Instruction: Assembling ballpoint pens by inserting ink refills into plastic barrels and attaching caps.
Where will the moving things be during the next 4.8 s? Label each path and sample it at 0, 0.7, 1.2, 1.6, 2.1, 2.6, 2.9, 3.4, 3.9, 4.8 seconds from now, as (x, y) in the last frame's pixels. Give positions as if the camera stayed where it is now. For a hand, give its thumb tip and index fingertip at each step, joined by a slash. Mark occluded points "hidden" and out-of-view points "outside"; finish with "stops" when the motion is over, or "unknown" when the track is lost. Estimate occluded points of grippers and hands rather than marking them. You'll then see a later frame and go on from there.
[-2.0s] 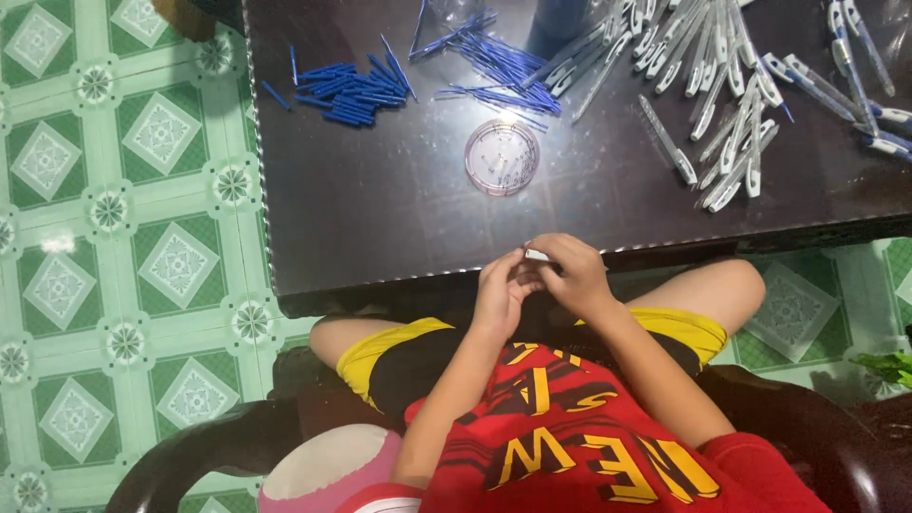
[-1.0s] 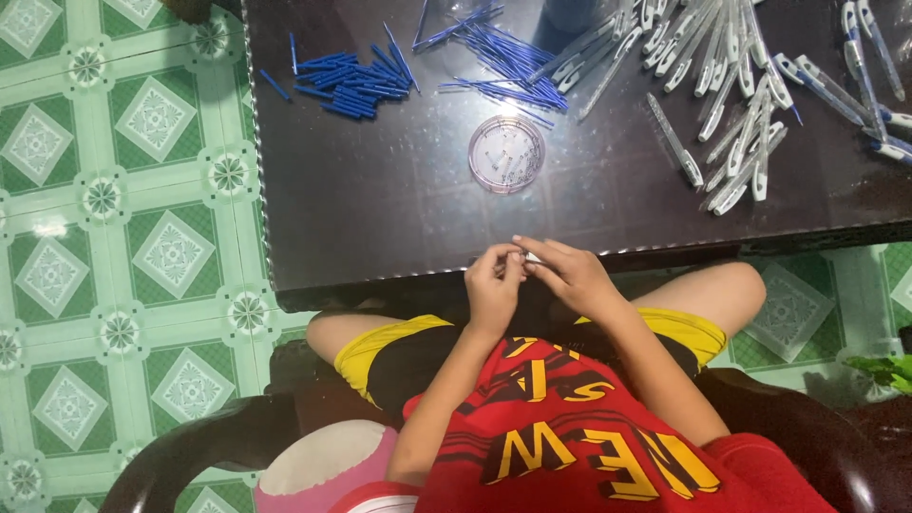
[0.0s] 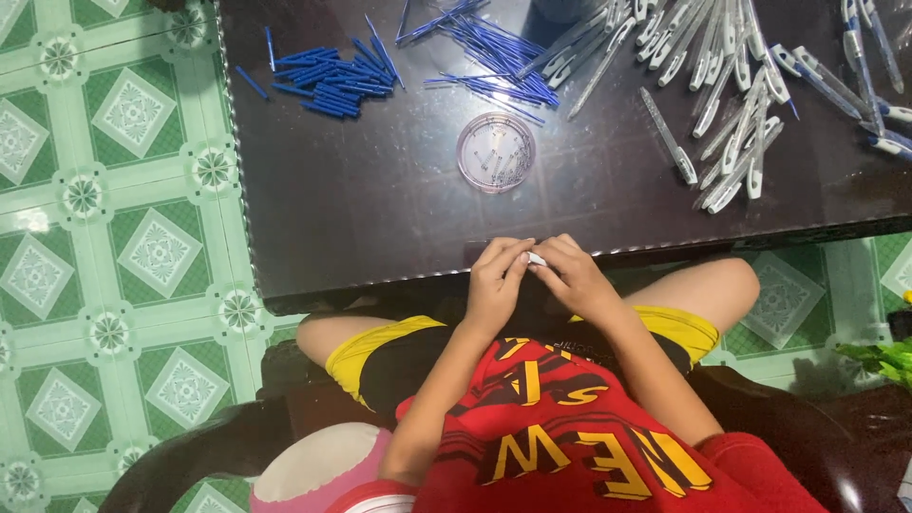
clear pen barrel with white clip: (540, 261) (568, 248) (562, 215) (564, 211) (590, 225) (590, 224) (573, 186) (556, 180) (529, 202) (533, 249)
thin blue ink refill: hidden hidden hidden hidden hidden hidden (474, 105) (493, 149) (477, 187) (503, 211)
left hand: (523, 251)/(536, 241) (499, 158)/(494, 155) (504, 136)/(502, 137) (472, 129)/(475, 132) (447, 98)/(446, 79) (441, 88)/(441, 85) (432, 95)/(436, 103) (445, 124)/(444, 136) (432, 172)/(431, 180) (331, 111)/(320, 95)
right hand: (532, 265)/(523, 255) (554, 243)/(544, 234) (547, 211)/(542, 188) (552, 197)/(548, 173) (577, 204)/(573, 186) (578, 205)/(576, 183) (566, 174)/(552, 148) (545, 175)/(527, 153) (517, 195)/(496, 179) (516, 219)/(509, 205)

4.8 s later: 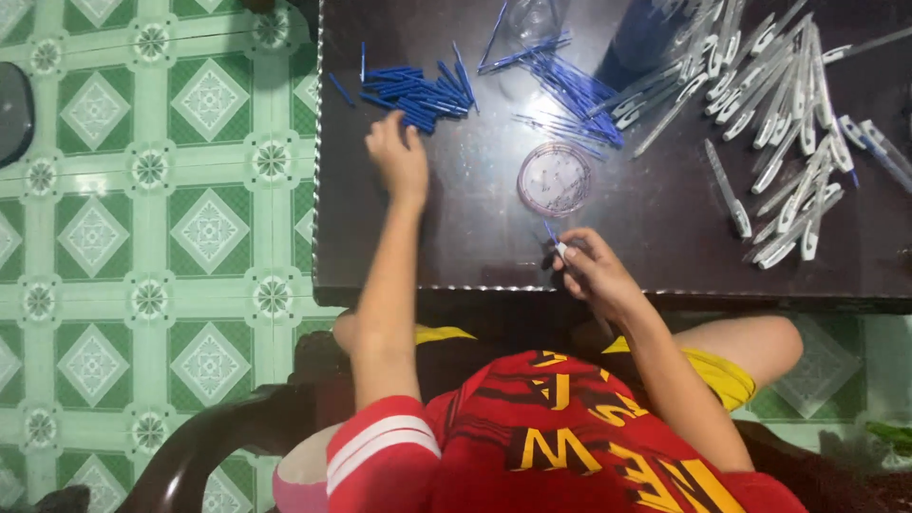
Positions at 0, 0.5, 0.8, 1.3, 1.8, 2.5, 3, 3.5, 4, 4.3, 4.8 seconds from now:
clear pen barrel with white clip: (579, 279) (583, 275) (571, 265) (569, 248) (575, 263) (584, 293) (601, 316) (601, 304) (615, 323) (613, 346) (610, 363)
thin blue ink refill: (554, 239) (566, 236) (549, 220) hidden hidden hidden hidden hidden hidden hidden hidden
short blue plastic pen plunger: hidden (402, 135) (453, 183) (525, 230) (531, 248) hidden hidden hidden hidden hidden hidden
left hand: (409, 127)/(403, 112) (421, 148)/(374, 110) (456, 195)/(441, 167) (517, 229)/(528, 214) (516, 230)/(527, 213) (549, 260)/(578, 187) (553, 278)/(580, 177) (533, 290)/(537, 284) (531, 314)/(519, 307) (521, 345)/(513, 336) (526, 373)/(503, 359)
right hand: (566, 249)/(561, 234) (574, 243)/(574, 229) (560, 231)/(550, 208) (567, 255)/(541, 233) (567, 260)/(539, 243) (570, 297)/(567, 241) (575, 314)/(588, 258) (598, 314)/(602, 286) (629, 328)/(640, 310) (629, 354)/(639, 330) (628, 366)/(637, 343)

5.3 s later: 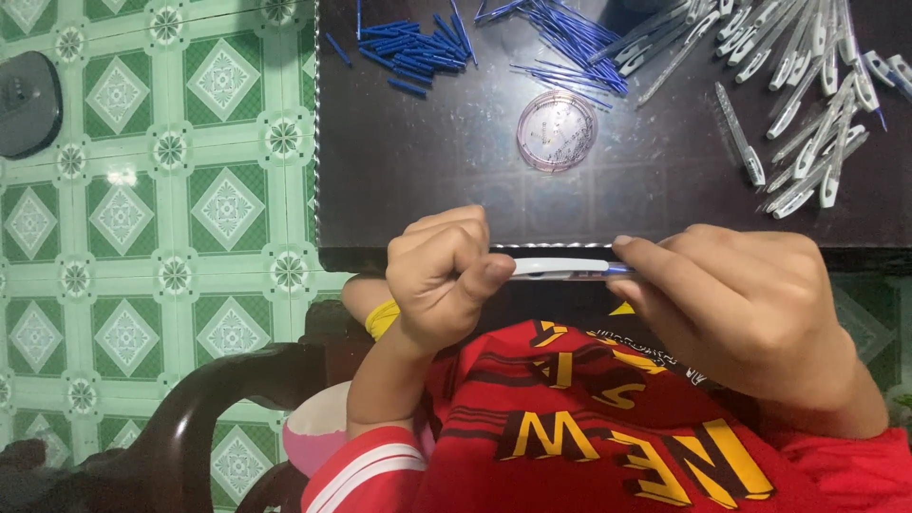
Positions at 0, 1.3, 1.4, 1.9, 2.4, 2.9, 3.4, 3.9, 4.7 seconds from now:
clear pen barrel with white clip: (598, 268) (560, 253) (557, 254) (560, 253) (536, 208) (413, 134) outside hidden hidden
clear pen barrel with white clip: (740, 134) (740, 134) (740, 134) (740, 134) (740, 134) (740, 134) (740, 134) (740, 134) (713, 130)
left hand: (506, 257)/(473, 285) (476, 247)/(456, 274) (474, 245)/(456, 274) (479, 223)/(456, 293) (477, 199)/(478, 227) (429, 172)/(440, 178) outside unknown
right hand: (618, 277)/(626, 247) (572, 264)/(576, 242) (570, 265)/(577, 243) (574, 260)/(576, 238) (580, 228)/(580, 192) (723, 157)/(739, 144) (729, 153)/(734, 140) (722, 154)/(734, 147) (720, 157)/(731, 140)

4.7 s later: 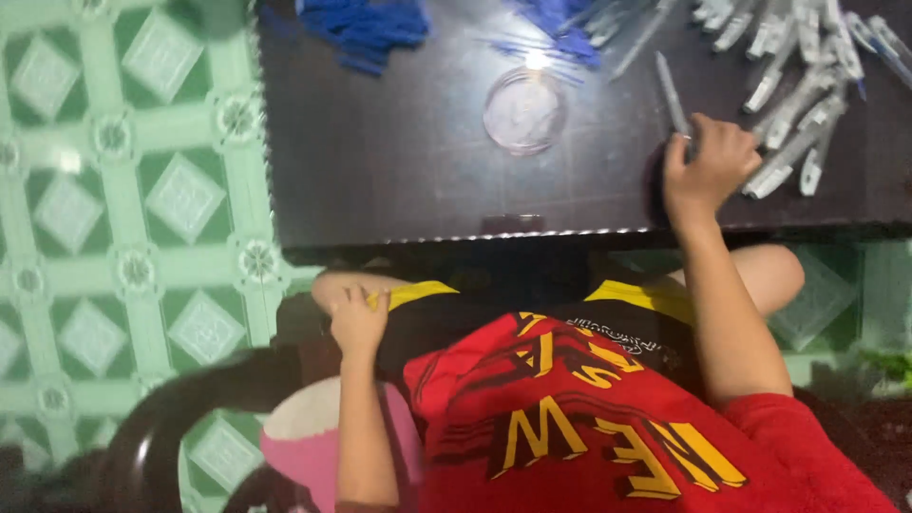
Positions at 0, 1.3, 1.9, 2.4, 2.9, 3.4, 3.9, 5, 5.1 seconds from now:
clear pen barrel with white clip: (675, 110) (767, 236) (720, 278) (733, 328) (740, 320) (773, 320) (734, 300) (485, 239) (471, 214)
left hand: (383, 291)/(363, 298) (404, 294)/(363, 286) (409, 294)/(359, 281) (417, 303)/(370, 287) (406, 333)/(379, 323) (412, 312)/(369, 289) (406, 310)/(365, 293) (493, 237)/(508, 229) (480, 220)/(495, 207)
right hand: (683, 135)/(694, 117) (813, 213)/(825, 182) (736, 268)/(713, 262) (765, 321)/(736, 319) (811, 307)/(773, 315) (824, 318)/(787, 308) (783, 277)/(754, 273) (543, 127)/(548, 111) (534, 120)/(538, 103)

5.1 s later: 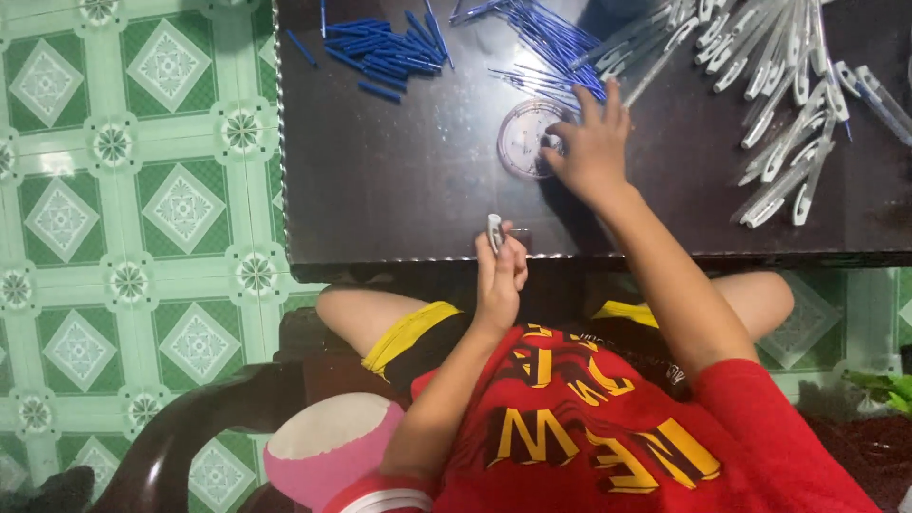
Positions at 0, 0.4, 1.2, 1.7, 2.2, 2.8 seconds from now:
clear pen barrel with white clip: (496, 245) (504, 247) (510, 281) (516, 287) (523, 296) (525, 281)
left hand: (501, 250)/(514, 237) (509, 236)/(506, 204) (524, 253)/(526, 237) (531, 256)/(536, 239) (536, 265)/(545, 252) (539, 258)/(547, 248)
right hand: (551, 155)/(556, 139) (538, 162)/(535, 157) (535, 245)/(536, 232) (536, 250)/(536, 246) (546, 256)/(550, 255) (543, 251)/(541, 248)

